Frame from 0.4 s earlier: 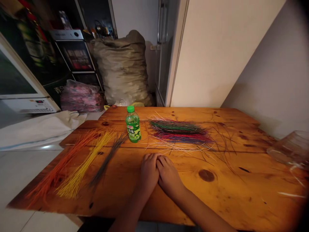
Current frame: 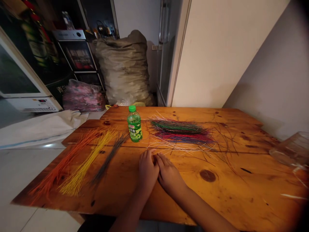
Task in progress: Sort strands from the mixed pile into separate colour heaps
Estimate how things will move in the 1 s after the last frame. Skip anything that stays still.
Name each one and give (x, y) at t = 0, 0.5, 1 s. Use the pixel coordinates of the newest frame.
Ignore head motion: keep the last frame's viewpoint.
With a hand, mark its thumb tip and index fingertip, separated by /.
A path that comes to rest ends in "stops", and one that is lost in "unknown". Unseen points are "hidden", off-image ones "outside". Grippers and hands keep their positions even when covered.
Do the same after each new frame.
left hand: (155, 158)/(157, 151) (154, 157)/(160, 154) (159, 157)/(163, 157)
right hand: (159, 168)/(154, 156) (154, 174)/(149, 163) (160, 171)/(156, 175)

